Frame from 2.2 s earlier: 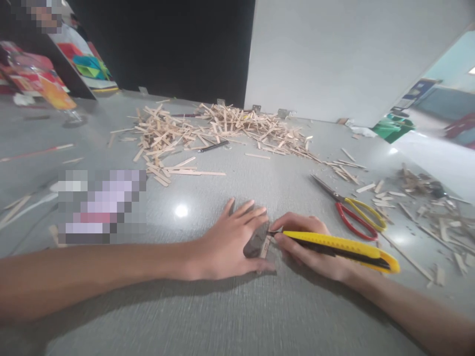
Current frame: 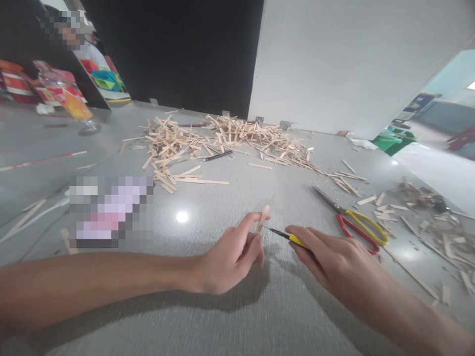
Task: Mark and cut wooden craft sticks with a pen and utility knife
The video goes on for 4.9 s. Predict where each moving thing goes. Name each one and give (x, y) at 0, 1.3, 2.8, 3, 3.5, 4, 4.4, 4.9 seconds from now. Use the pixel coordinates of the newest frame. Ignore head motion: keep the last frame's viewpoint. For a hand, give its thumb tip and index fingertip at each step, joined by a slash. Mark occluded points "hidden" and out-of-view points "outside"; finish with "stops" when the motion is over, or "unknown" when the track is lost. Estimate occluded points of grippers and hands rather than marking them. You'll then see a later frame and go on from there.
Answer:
yellow utility knife: (303, 243) (302, 253) (295, 244) (299, 253) (297, 251) (306, 247) stops
wooden craft stick: (262, 222) (267, 233) (262, 230) (263, 229) (262, 228) (271, 231) (272, 235) (270, 228)
left hand: (265, 237)/(273, 225) (260, 252)/(270, 226) (257, 250)/(269, 221) (255, 252)/(267, 222) (252, 252)/(265, 222) (265, 251)/(279, 229) (267, 252)/(284, 235) (265, 249)/(279, 230)
right hand: (297, 249)/(289, 245) (315, 246)/(302, 254) (283, 245)/(288, 249) (304, 245)/(294, 251) (305, 251)/(293, 259) (288, 247)/(297, 253) (290, 246)/(305, 261) (295, 248)/(304, 255)

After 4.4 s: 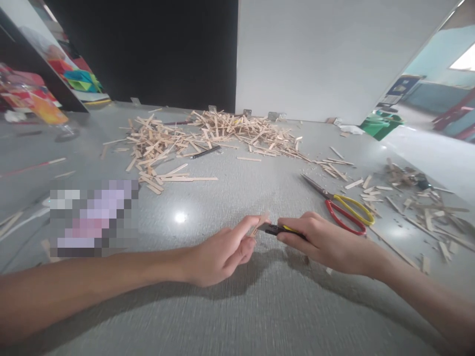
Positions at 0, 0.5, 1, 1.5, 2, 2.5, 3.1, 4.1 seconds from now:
yellow utility knife: (294, 233) (291, 234) (293, 232) (292, 233) (284, 240) (280, 234) (280, 237) (277, 239)
wooden craft stick: (258, 226) (256, 220) (254, 221) (253, 220) (253, 226) (252, 221) stops
left hand: (254, 243)/(270, 226) (252, 241)/(265, 221) (250, 239)/(260, 218) (250, 239)/(260, 219) (248, 244)/(257, 230) (244, 242)/(256, 220) (246, 245)/(257, 221) (240, 243)/(254, 218)
right hand: (276, 236)/(291, 248) (279, 237)/(290, 243) (305, 235)/(284, 233) (314, 239)/(285, 232) (300, 237)/(287, 244) (289, 238)/(283, 248) (286, 235)/(281, 242) (278, 232)/(277, 238)

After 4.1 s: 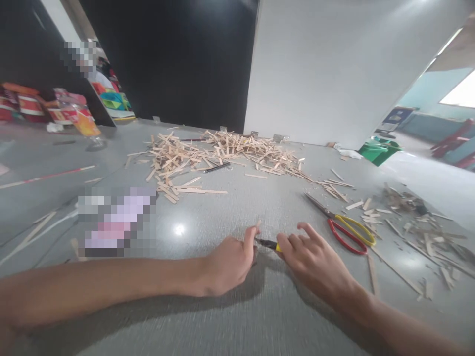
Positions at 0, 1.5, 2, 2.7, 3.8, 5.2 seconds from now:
yellow utility knife: (284, 250) (295, 246) (293, 252) (291, 253) (296, 251) (294, 254)
wooden craft stick: (257, 231) (263, 231) (263, 239) (263, 235) (266, 237) (266, 232)
left hand: (248, 253)/(261, 229) (261, 247)/(272, 228) (257, 257)/(270, 237) (254, 256)/(266, 237) (259, 257)/(273, 234) (260, 253)/(271, 233)
right hand: (284, 243)/(283, 250) (287, 243)/(297, 253) (291, 257)/(294, 265) (292, 252)/(291, 262) (283, 253)/(294, 260) (305, 250)/(297, 257)

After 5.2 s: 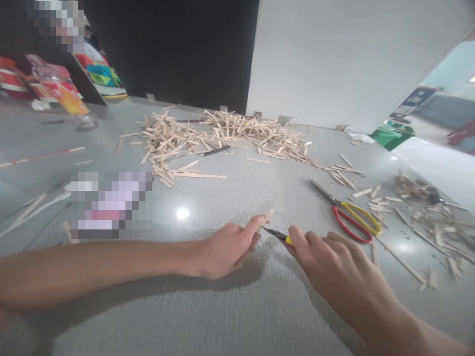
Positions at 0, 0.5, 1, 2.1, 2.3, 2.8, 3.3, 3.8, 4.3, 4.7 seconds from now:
yellow utility knife: (295, 243) (297, 239) (302, 240) (302, 234) (303, 234) (304, 245) (310, 248) (303, 245) (297, 229) (298, 230)
wooden craft stick: (266, 220) (264, 223) (266, 219) (267, 220) (267, 220) (271, 236) (269, 225) (266, 211) (269, 207) (270, 213)
left hand: (258, 241)/(271, 221) (257, 243)/(272, 222) (262, 238)/(275, 230) (264, 236)/(274, 221) (265, 237)/(273, 226) (267, 250)/(277, 243) (268, 238)/(271, 241) (266, 224)/(270, 225) (262, 215)/(257, 235) (264, 220)/(254, 241)
right hand: (307, 239)/(298, 246) (280, 240)/(294, 253) (279, 236)/(310, 262) (284, 235)/(303, 251) (285, 236)/(303, 251) (286, 247)/(310, 265) (282, 242)/(316, 260) (277, 231)/(306, 253) (277, 226)/(299, 243) (279, 229)/(303, 245)

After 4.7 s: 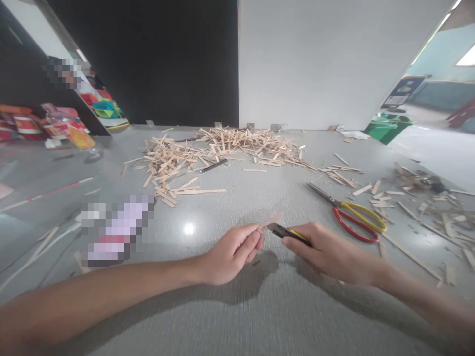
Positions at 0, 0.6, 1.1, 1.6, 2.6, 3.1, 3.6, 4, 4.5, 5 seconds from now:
yellow utility knife: (299, 238) (297, 240) (297, 234) (299, 231) (308, 230) (307, 232) (308, 227) (315, 248) (323, 250) (318, 249)
wooden craft stick: (269, 223) (266, 222) (265, 221) (260, 223) (271, 234) (274, 238) (249, 201) (264, 209) (271, 216) (270, 221)
left hand: (263, 231)/(257, 254) (264, 233)/(257, 255) (262, 229)/(259, 251) (264, 230)/(246, 247) (266, 239)/(270, 250) (263, 245)/(271, 240) (253, 208)/(259, 210) (264, 226)/(272, 221) (262, 225)/(276, 229) (265, 225)/(274, 235)
right hand: (280, 239)/(306, 253) (280, 239)/(292, 250) (278, 232)/(295, 247) (282, 229)/(302, 248) (283, 230)/(281, 234) (281, 232)/(282, 237) (293, 228)/(292, 231) (312, 256)/(292, 228) (320, 262)/(301, 235) (322, 256)/(301, 239)

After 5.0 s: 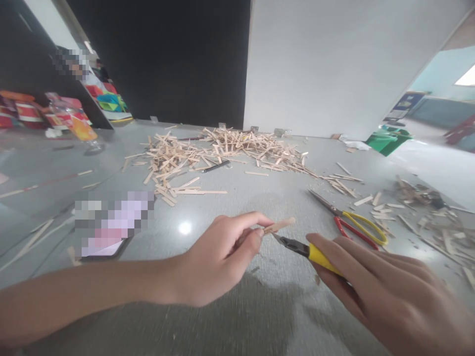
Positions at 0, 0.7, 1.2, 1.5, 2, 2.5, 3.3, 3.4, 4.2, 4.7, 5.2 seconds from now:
yellow utility knife: (323, 260) (298, 255) (296, 260) (297, 260) (294, 263) (295, 264) (305, 264) (305, 257) (336, 245) (325, 261) (321, 265)
wooden craft stick: (275, 227) (267, 254) (268, 257) (268, 257) (269, 260) (270, 260) (278, 264) (272, 252) (289, 244) (273, 223) (272, 224)
left hand: (271, 232)/(278, 242) (264, 249)/(254, 270) (262, 253)/(255, 272) (262, 255)/(254, 272) (261, 257)/(252, 273) (263, 257)/(252, 271) (265, 258)/(255, 275) (260, 246)/(253, 263) (262, 252)/(280, 237) (270, 246)/(277, 234) (268, 248)/(276, 240)
right hand: (327, 268)/(305, 248) (291, 259)/(304, 268) (293, 265)/(302, 273) (293, 264)/(301, 271) (296, 267)/(297, 271) (301, 267)/(297, 271) (298, 268)/(315, 281) (299, 262)/(313, 276) (301, 235)/(335, 277) (315, 262)/(305, 260) (321, 273)/(302, 254)

